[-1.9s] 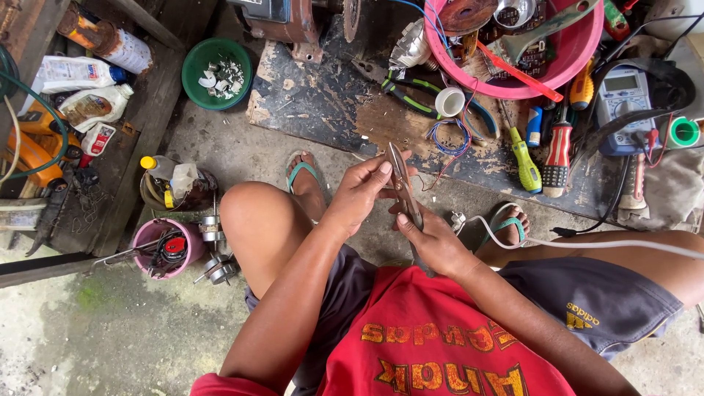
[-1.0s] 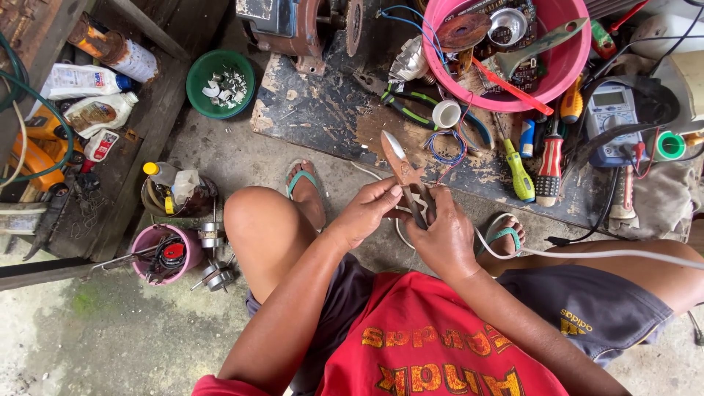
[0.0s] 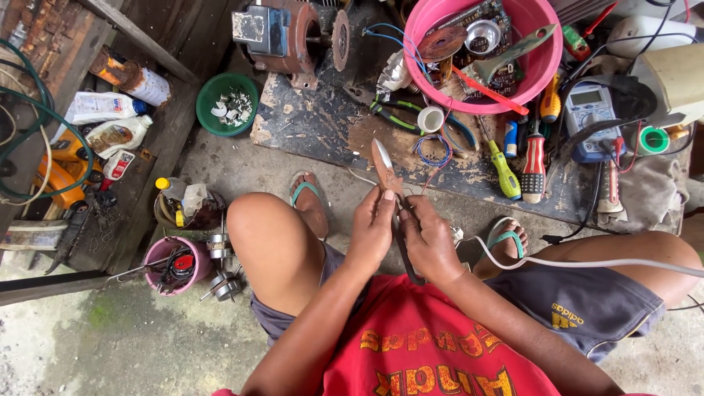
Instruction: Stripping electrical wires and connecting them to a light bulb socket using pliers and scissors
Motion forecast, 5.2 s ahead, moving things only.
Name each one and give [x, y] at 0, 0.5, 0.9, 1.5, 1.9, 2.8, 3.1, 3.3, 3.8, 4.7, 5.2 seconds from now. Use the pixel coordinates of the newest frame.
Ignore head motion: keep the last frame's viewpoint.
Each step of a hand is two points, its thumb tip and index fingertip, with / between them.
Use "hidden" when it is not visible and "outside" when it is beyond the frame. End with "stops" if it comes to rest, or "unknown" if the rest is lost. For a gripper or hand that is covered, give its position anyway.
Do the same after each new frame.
rusty metal snips: [392, 189] [392, 202] [395, 215] [398, 216] [402, 217] [404, 210] [411, 203] [409, 203] [414, 207] [408, 202] [412, 199]
left hand: [390, 188]/[403, 184] [390, 208]/[397, 217] [386, 217]/[398, 211] [389, 221]/[397, 210] [392, 218]/[403, 218] [393, 216]/[397, 201] [402, 221]/[409, 199] [403, 215]/[413, 198] [394, 214]/[394, 201] stops
right hand: [406, 210]/[401, 203] [395, 225]/[397, 214] [406, 225]/[407, 209] [404, 224]/[407, 214] [405, 228]/[413, 213] [396, 228]/[399, 212] [408, 212]/[407, 199] [411, 218]/[404, 207] [424, 209]/[412, 222] [419, 203]/[406, 216] [425, 201]/[410, 210]

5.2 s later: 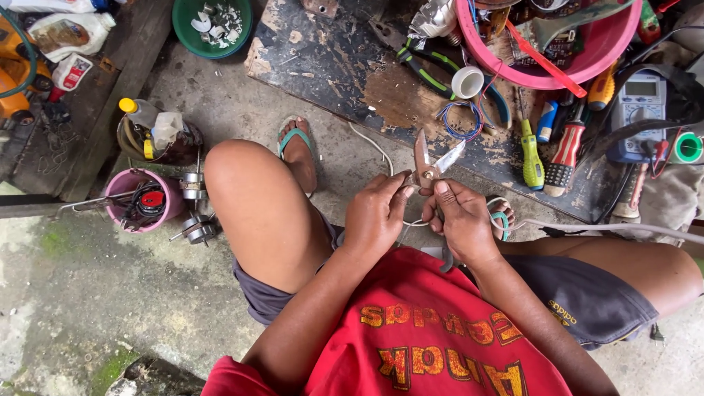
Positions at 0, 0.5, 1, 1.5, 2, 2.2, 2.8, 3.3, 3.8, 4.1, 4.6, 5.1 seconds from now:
rusty metal snips: [427, 179] [422, 181] [423, 180] [425, 179] [418, 171] [418, 165] [407, 178] [397, 182] [393, 188] [385, 185] [389, 187] [392, 186]
left hand: [409, 189]/[410, 173] [406, 191]/[408, 177] [404, 191]/[407, 176] [407, 191]/[410, 178] [407, 179]/[411, 167] [411, 175]/[415, 164] [388, 154]/[390, 138] [384, 155]/[381, 147] [374, 159]/[375, 154] [363, 160]/[367, 154] [368, 161]/[374, 153] [370, 160]/[376, 153]
right hand: [440, 183]/[421, 190] [434, 184]/[417, 193] [435, 184]/[417, 192] [435, 183]/[417, 194] [395, 206]/[398, 176] [402, 196]/[406, 166] [402, 206]/[391, 202] [393, 202]/[387, 216] [405, 224]/[403, 200] [402, 230]/[398, 177] [408, 224]/[406, 181] [409, 222]/[410, 176]

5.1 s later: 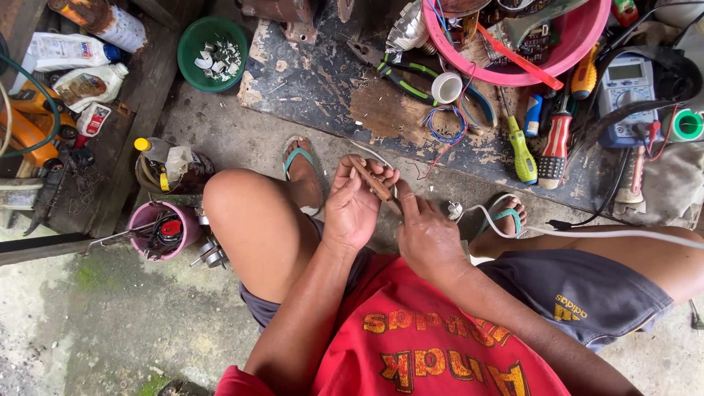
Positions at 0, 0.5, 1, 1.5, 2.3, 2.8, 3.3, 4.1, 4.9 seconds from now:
rusty metal snips: [383, 194] [381, 203] [373, 204] [381, 208] [423, 191] [444, 200] [443, 202] [437, 208] [399, 176]
broken white light bulb housing: [408, 29] [408, 29] [408, 29] [408, 29] [408, 29] [408, 29] [403, 23] [393, 12] [375, 112]
left hand: [356, 171]/[362, 164] [355, 165]/[360, 165] [343, 170]/[357, 167] [343, 175]/[358, 168] [393, 85]/[385, 64] [384, 56]/[392, 49] [409, 57]/[398, 50] [401, 22]/[392, 17] [359, 113]/[358, 114]
right hand: [405, 227]/[401, 182] [385, 234]/[393, 218] [375, 227]/[384, 233] [385, 231]/[391, 215] [423, 215]/[417, 202] [442, 226]/[430, 222] [442, 230]/[432, 221] [437, 231]/[432, 214] [401, 203]/[410, 188]

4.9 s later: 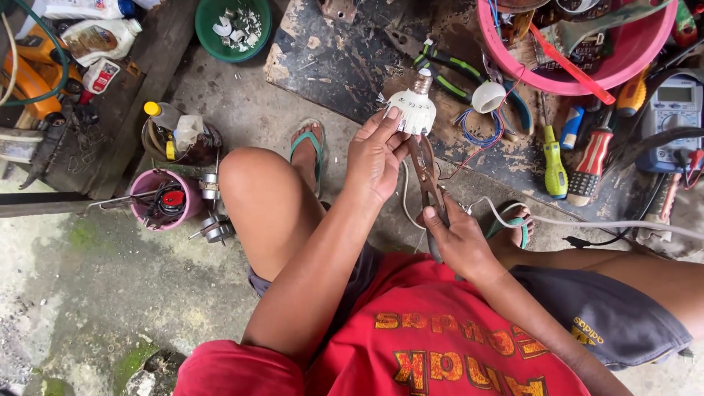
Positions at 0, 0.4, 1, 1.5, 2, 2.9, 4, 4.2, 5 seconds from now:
rusty metal snips: [427, 178] [431, 178] [437, 175] [441, 177] [438, 179] [437, 195] [431, 177] stops
broken white light bulb housing: [411, 108] [418, 110] [420, 107] [424, 108] [412, 116] [410, 111] [433, 121] stops
left hand: [397, 108]/[396, 109] [397, 111]/[396, 113] [405, 114]/[403, 114] [410, 118]/[412, 122] [382, 106]/[391, 94] [419, 113]/[402, 100] [422, 117]/[423, 110] [421, 115]/[421, 106] [433, 119]/[431, 108]
right hand: [428, 207]/[436, 192] [431, 208]/[431, 192] [433, 201]/[429, 214] [438, 202]/[430, 217] [438, 208]/[432, 224] [428, 211]/[430, 221] [432, 204]/[435, 206] [431, 199]/[435, 208] [425, 191]/[431, 207]

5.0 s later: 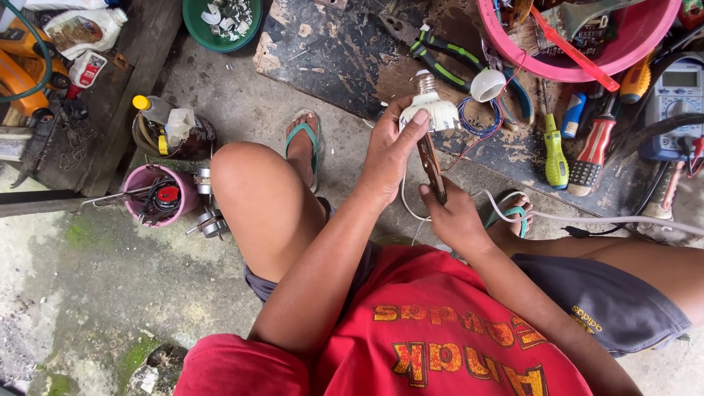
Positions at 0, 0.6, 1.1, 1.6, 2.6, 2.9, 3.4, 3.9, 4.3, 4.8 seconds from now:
rusty metal snips: [430, 165] [437, 175] [440, 179] [408, 180] [400, 176] [408, 177] [428, 149] [459, 151] [442, 136] [426, 147]
broken white light bulb housing: [429, 109] [406, 97] [405, 100] [389, 111] [379, 101] [393, 103] [407, 49] [415, 29] [421, 13] outside
left hand: [429, 111]/[427, 99] [373, 91]/[408, 89] [367, 92]/[408, 89] [348, 105]/[392, 108] [328, 95]/[378, 94] [336, 99]/[403, 107] [383, 31]/[392, 44] [413, 51]/[364, 12] [405, 207]/[414, 218] [427, 252]/[422, 235]
right hand: [423, 184]/[429, 201] [427, 193]/[433, 203] [423, 200]/[423, 198] [408, 214]/[429, 203] [418, 219]/[432, 225] [421, 218]/[433, 217] [421, 207]/[430, 219] [449, 215]/[460, 227] [414, 206]/[420, 215] [409, 225]/[421, 236]

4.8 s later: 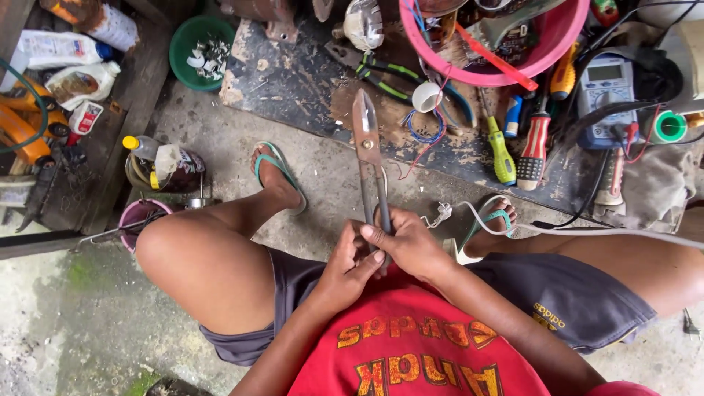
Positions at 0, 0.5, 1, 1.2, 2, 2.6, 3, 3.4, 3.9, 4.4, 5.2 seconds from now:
rusty metal snips: [368, 154] [343, 185] [346, 182] [345, 193] [348, 199] [373, 216] [370, 215] [355, 208] [319, 210] [312, 214] [361, 198]
green and black pliers: [380, 75] [380, 75] [380, 75] [380, 75] [380, 75] [380, 75] [380, 75] [380, 75] [361, 64] [341, 59] [411, 235]
left hand: [381, 252]/[376, 236] [394, 273]/[386, 250] [341, 237]/[347, 223] [327, 217]/[339, 209] [340, 216]/[340, 200] [373, 233]/[374, 214] [366, 232]/[369, 217] [358, 213]/[356, 211] [323, 215]/[319, 220] [313, 223]/[321, 237] [357, 210]/[362, 186]
right hand: [359, 227]/[372, 237] [361, 252]/[373, 257] [381, 236]/[383, 244] [391, 239]/[388, 246] [381, 215]/[386, 197] [384, 211]/[381, 230] [381, 222]/[379, 222] [373, 221]/[372, 219] [380, 97]/[384, 69] [346, 71]/[363, 58] [419, 262]/[421, 269]

